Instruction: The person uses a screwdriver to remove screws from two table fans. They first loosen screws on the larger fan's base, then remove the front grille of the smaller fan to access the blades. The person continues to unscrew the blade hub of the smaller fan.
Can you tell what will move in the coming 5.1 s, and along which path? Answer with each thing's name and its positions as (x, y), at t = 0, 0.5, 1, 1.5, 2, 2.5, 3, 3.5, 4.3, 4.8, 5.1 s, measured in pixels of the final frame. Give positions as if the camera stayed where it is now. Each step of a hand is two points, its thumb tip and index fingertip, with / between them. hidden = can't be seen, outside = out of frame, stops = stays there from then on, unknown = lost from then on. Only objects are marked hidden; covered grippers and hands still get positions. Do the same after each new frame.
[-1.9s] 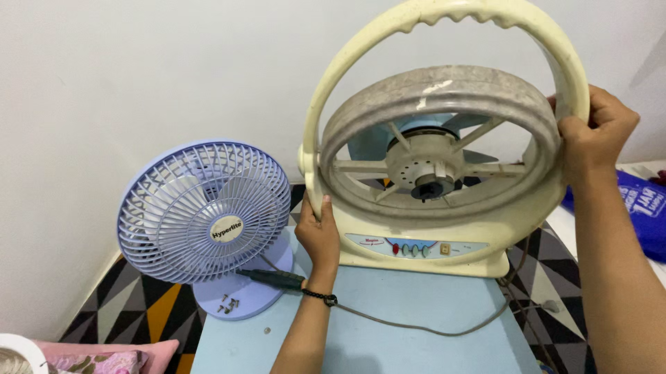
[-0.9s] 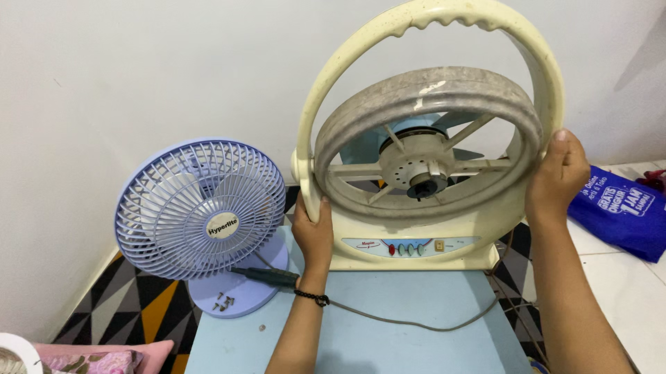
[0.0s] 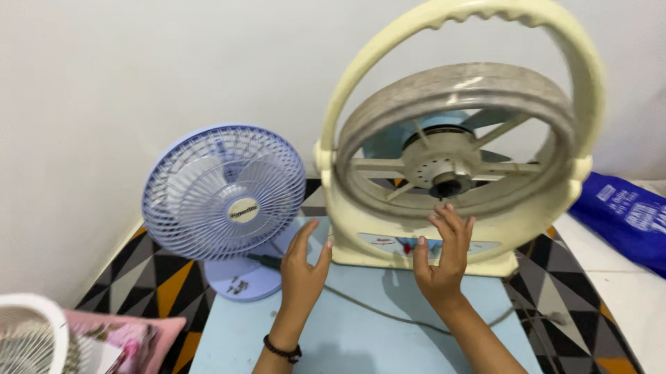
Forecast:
left hand: (328, 244)/(315, 223) (234, 271)/(228, 263) (252, 259)/(251, 252) (258, 250)/(259, 246) (250, 249)/(255, 252) (251, 252)/(252, 247) (245, 250)/(244, 245) (247, 250)/(242, 241) (246, 251)/(240, 240) (212, 262)/(201, 248) (193, 251)/(188, 234)
right hand: (425, 238)/(431, 218) (315, 242)/(314, 227) (278, 276)/(275, 261) (283, 275)/(279, 262) (291, 270)/(288, 259) (281, 256)/(298, 214) (278, 222)/(293, 203) (277, 224)/(286, 209) stops

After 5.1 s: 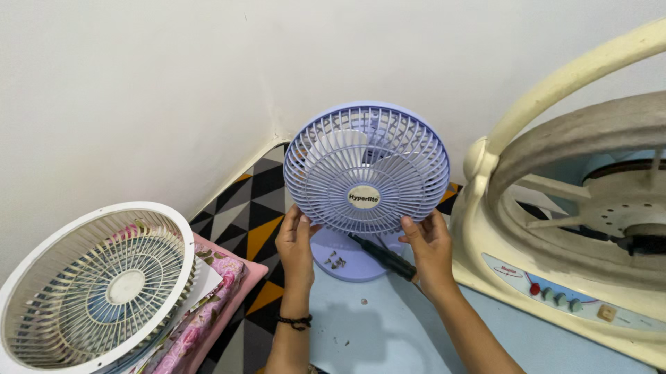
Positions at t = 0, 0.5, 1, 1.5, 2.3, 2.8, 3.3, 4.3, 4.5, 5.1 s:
lavender front fan grille: (365, 177) (367, 178) (365, 180) (377, 177) (372, 177) (374, 178) (383, 174) (376, 176) stops
left hand: (306, 216)/(303, 198) (305, 212)/(305, 203) (307, 215)/(307, 207) (307, 216)/(311, 203) (312, 217)/(310, 205) (307, 212)/(311, 206) (311, 217)/(312, 211) (295, 165)/(295, 154) stops
right hand: (406, 218)/(410, 205) (407, 217)/(407, 206) (395, 227)/(434, 201) (313, 213)/(303, 191) (295, 201)/(299, 193) (299, 205)/(306, 193) (308, 209)/(310, 193) (302, 181)/(306, 168) stops

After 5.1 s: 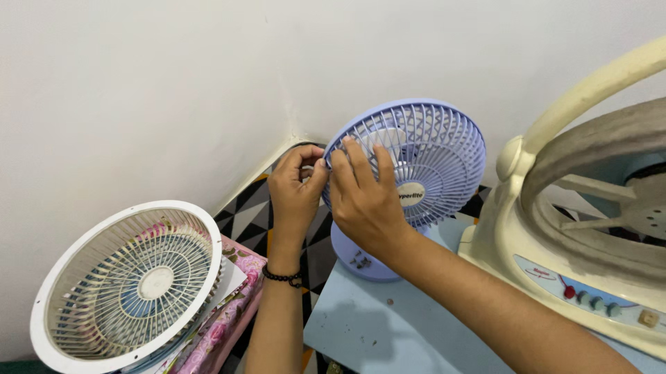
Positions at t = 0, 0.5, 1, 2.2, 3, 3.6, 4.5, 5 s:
lavender front fan grille: (407, 173) (407, 173) (398, 179) (406, 171) (405, 171) (405, 169) (398, 175) (391, 176)
left hand: (322, 159)/(323, 151) (323, 164)/(324, 153) (312, 186)/(312, 172) (344, 227)/(341, 215) (346, 221)/(345, 218) (342, 220)/(342, 212) (346, 225)/(346, 217) (398, 256)/(393, 249)
right hand: (337, 180)/(339, 166) (344, 182)/(346, 170) (355, 204)/(350, 187) (350, 233)/(348, 222) (351, 237)/(348, 224) (349, 234)/(350, 222) (433, 244)/(431, 230) (434, 228)/(434, 210)

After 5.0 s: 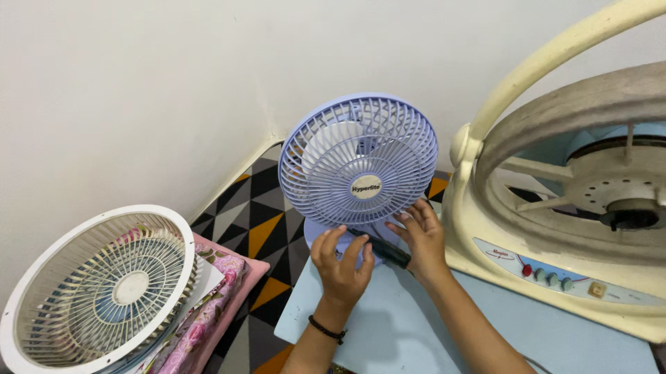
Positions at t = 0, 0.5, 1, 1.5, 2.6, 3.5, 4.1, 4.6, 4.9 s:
lavender front fan grille: (360, 167) (344, 168) (343, 168) (345, 164) (349, 167) (343, 165) (344, 164) (338, 162) (337, 161)
left hand: (369, 244)/(363, 238) (378, 237)/(379, 225) (379, 228)/(383, 221) (393, 225)/(391, 217) (373, 221)/(377, 211) (403, 227)/(401, 215) (402, 229)/(403, 216) (392, 228)/(395, 216) (388, 228)/(390, 216)
right hand: (405, 215)/(405, 198) (397, 218)/(395, 212) (396, 219)/(392, 209) (396, 218)/(393, 209) (401, 218)/(398, 208) (406, 212)/(404, 202) (407, 211)/(406, 204) (400, 215)/(399, 207) (400, 215)/(397, 207)

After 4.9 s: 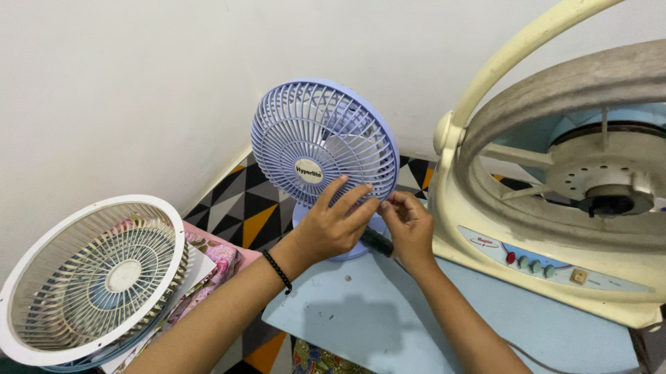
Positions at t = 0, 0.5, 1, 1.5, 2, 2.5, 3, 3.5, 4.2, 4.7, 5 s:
lavender front fan grille: (319, 151) (322, 156) (322, 155) (320, 158) (318, 158) (320, 161) (313, 165) (310, 160) (310, 174) (317, 209) (304, 244)
left hand: (369, 215)/(371, 203) (372, 219)/(376, 211) (380, 191)/(373, 176) (356, 130)/(351, 120) (358, 127)/(353, 118) (363, 124)/(354, 124) (366, 142)/(358, 139) (359, 149)/(358, 128) (281, 195)/(249, 179) (263, 226)/(264, 201) (230, 253)/(251, 221)
right hand: (383, 204)/(381, 195) (388, 204)/(384, 196) (400, 195)/(403, 175) (391, 134)/(391, 116) (384, 116)/(381, 108) (389, 113)/(387, 109) (397, 111)/(395, 106) (398, 117)/(394, 107) (374, 206)/(400, 171) (386, 238)/(410, 201) (373, 259)/(392, 220)

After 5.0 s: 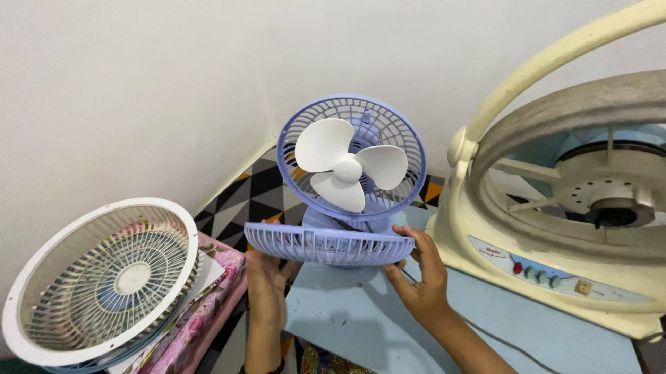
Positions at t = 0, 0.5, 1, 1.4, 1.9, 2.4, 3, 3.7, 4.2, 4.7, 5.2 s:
lavender front fan grille: (330, 244) (318, 283) (252, 263) (94, 274) (103, 269) (109, 275) (123, 274) stops
dark green screwdriver: (374, 244) (374, 244) (374, 244) (374, 244) (374, 244) (374, 244) (377, 241) (426, 251) (469, 241) (424, 221) (404, 222)
left hand: (246, 255)/(264, 226) (257, 280)/(255, 258) (213, 289)/(205, 270) (108, 299)/(62, 311) (115, 290)/(70, 312) (141, 269)/(89, 286) (294, 215)/(272, 192) (339, 187)/(307, 154) (326, 182)/(317, 150) (309, 181)/(279, 158) (302, 189)/(306, 179)
right hand: (385, 264)/(405, 227) (379, 272)/(387, 237) (388, 266)/(392, 240) (390, 270)/(396, 247) (390, 274)/(397, 248) (389, 272)/(397, 243) (391, 262)/(399, 242) (461, 270)/(469, 250) (506, 276)/(517, 259) (444, 257)/(465, 238) (416, 261)/(430, 233)

